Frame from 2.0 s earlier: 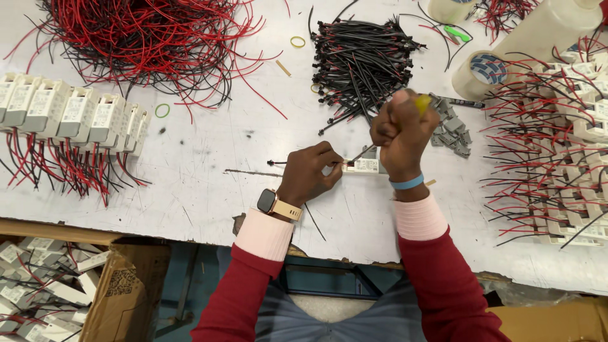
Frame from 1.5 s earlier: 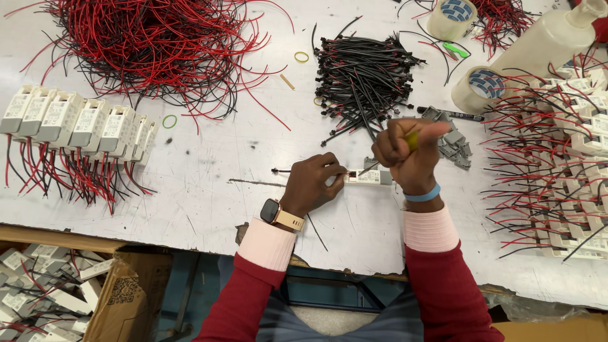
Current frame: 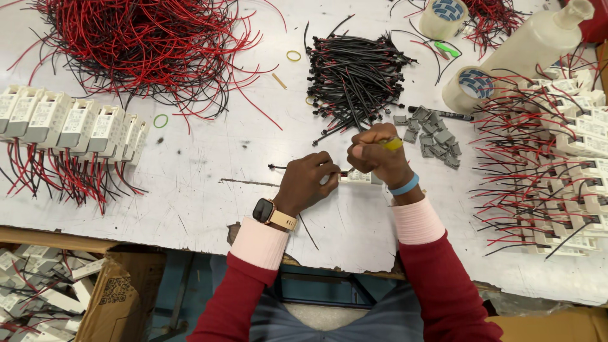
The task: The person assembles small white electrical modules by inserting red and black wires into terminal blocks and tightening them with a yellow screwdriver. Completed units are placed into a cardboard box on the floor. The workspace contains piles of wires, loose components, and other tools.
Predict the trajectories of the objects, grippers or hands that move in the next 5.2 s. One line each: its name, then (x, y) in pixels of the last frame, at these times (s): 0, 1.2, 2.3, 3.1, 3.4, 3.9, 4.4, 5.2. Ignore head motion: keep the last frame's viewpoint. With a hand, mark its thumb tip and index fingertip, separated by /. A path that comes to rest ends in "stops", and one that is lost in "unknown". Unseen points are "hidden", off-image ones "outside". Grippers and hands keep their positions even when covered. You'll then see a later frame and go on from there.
yellow screwdriver: (380, 152) (381, 153) (354, 157) (384, 163) stops
white electrical module: (359, 177) (358, 177) (345, 174) (358, 175) (358, 178) (342, 173) (345, 170) (337, 170)
black connector cable: (282, 168) (282, 171) (270, 171) (278, 170) (278, 173) (278, 174) (278, 166) (277, 166)
small grey terminal cap: hidden hidden hidden hidden (407, 127) (338, 162) (333, 165) (321, 170)
left hand: (337, 173)/(335, 173) (338, 178)/(337, 176) (329, 170)/(329, 166) (335, 170)/(337, 167) (338, 175)/(339, 166) (342, 186)/(335, 163) (339, 178)/(327, 163) (332, 178)/(331, 150)
right hand: (359, 150)/(383, 155) (366, 147)/(388, 153) (340, 158)/(348, 149) (396, 125)/(400, 120) (394, 121)/(400, 119) (340, 164)/(340, 151) (338, 173)/(336, 165) (333, 179)/(333, 161)

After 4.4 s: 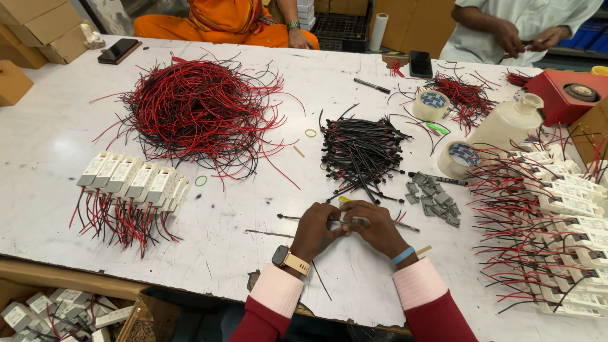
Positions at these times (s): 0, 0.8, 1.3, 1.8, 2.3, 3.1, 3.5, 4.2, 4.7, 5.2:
white electrical module: (353, 223) (346, 223) (346, 216) (346, 215) (349, 209) (342, 194) (346, 192) (346, 202) (348, 201) (350, 198)
black connector cable: (295, 219) (294, 218) (307, 181) (306, 183) (304, 201) (313, 165) (306, 172) (310, 172) (311, 167) (312, 167)
small grey terminal cap: (343, 219) (332, 222) (336, 210) (335, 207) hidden hidden hidden (339, 195) stops
left hand: (348, 231)/(337, 216) (342, 230)/(340, 205) (346, 215)/(341, 213) (340, 210)/(340, 206) (342, 215)/(339, 202) (337, 197)/(336, 190) (336, 193)/(338, 187) (332, 190)/(336, 189) (334, 189)/(338, 188) (344, 201)/(342, 187)
right hand: (347, 226)/(345, 218) (343, 231)/(343, 214) (340, 216)/(346, 205) (337, 222)/(344, 198) (343, 211)/(344, 197) (338, 197)/(338, 184) (341, 195)/(344, 184) (337, 205)/(345, 186) (337, 203)/(345, 185) (341, 200)/(349, 184)

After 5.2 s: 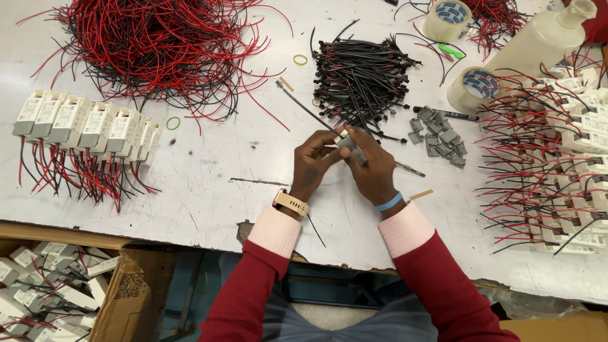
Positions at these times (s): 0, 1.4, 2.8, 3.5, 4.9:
white electrical module: (351, 145) (359, 259) (360, 274) (165, 267) hidden
black connector cable: (306, 108) (383, 205) (426, 215) hidden hidden
small grey terminal cap: (343, 142) (360, 267) (360, 282) (157, 255) hidden
left hand: (344, 149)/(341, 132) (401, 271)/(382, 234) (403, 301)/(372, 237) (180, 270)/(161, 240) (293, 142)/(301, 135)
right hand: (340, 148)/(350, 129) (378, 259)/(369, 264) (372, 273)/(365, 256) (380, 191)/(381, 183) (353, 216)/(356, 210)

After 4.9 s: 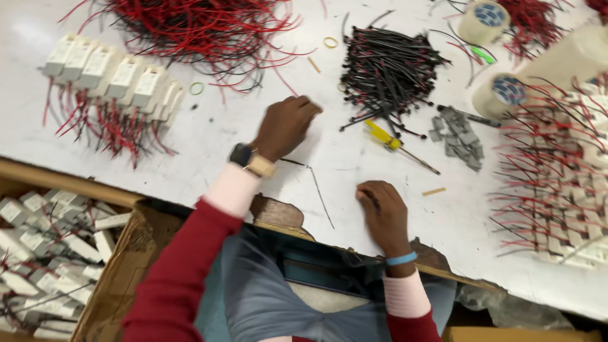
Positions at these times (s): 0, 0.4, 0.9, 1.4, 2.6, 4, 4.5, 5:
yellow screwdriver: (394, 144) (394, 144) (395, 134) (375, 168) (360, 172) (418, 158) stops
white electrical module: hidden hidden hidden hidden (81, 38) (327, 168) hidden hidden
white electrical module: hidden hidden hidden hidden hidden (98, 47) (192, 49) (334, 147)
white electrical module: hidden hidden hidden hidden hidden (80, 46) (195, 63) (337, 162)
left hand: (308, 115)/(318, 108) (343, 105)/(346, 99) (364, 136)/(370, 126) (351, 175)/(352, 161) (119, 62)/(55, 30) (120, 56)/(72, 37) (206, 78)/(164, 62) (329, 160)/(331, 142)
right hand: (359, 194)/(362, 188) (358, 189)/(360, 183) (444, 220)/(445, 210) (419, 290)/(411, 274) (334, 182)/(340, 164) (335, 187)/(332, 173) unknown

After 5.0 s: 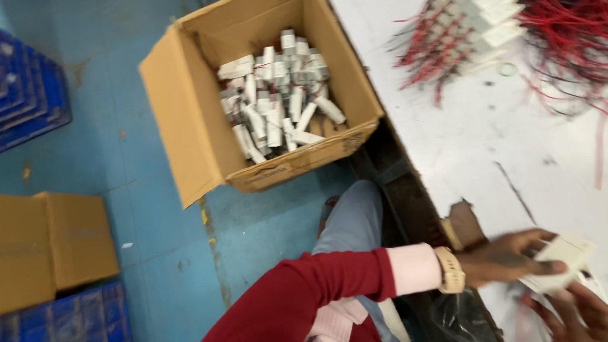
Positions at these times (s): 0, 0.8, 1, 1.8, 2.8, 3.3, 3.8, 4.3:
white electrical module: (564, 256) (552, 307) (566, 313) (574, 318) stops
white electrical module: (554, 272) (509, 289) (537, 316) (561, 330) hidden hidden (565, 329) (565, 329)
black connector cable: hidden hidden hidden outside outside (600, 329) (525, 244) (521, 234)
left hand: (553, 264)/(555, 245) (506, 276)/(521, 269) (528, 301)/(551, 296) (554, 338)/outside outside outside (594, 293)/(596, 288) (583, 283)/(584, 277)

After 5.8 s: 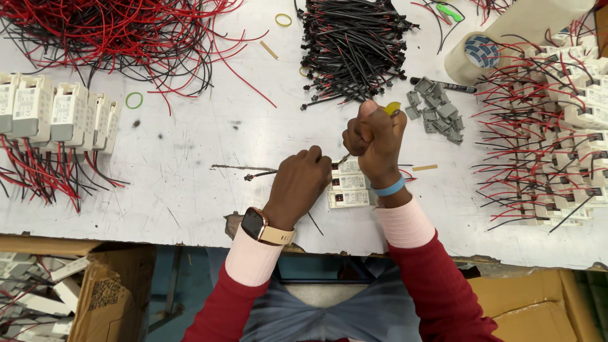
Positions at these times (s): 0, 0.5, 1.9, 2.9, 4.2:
yellow screwdriver: (377, 123) (381, 124) (423, 123) (401, 121) (559, 209)
black connector cable: (271, 173) (272, 173) hidden hidden (256, 192)
black connector cable: hidden hidden hidden (372, 94) (578, 89)
left hand: (327, 173)/(322, 171) (327, 171)/(321, 171) (306, 162)/(306, 151) (323, 175)/(323, 160) (442, 238)/(439, 172)
right hand: (369, 109)/(379, 133) (374, 105)/(379, 135) (411, 123)/(413, 120) (388, 118)/(392, 106) (521, 180)/(507, 189)

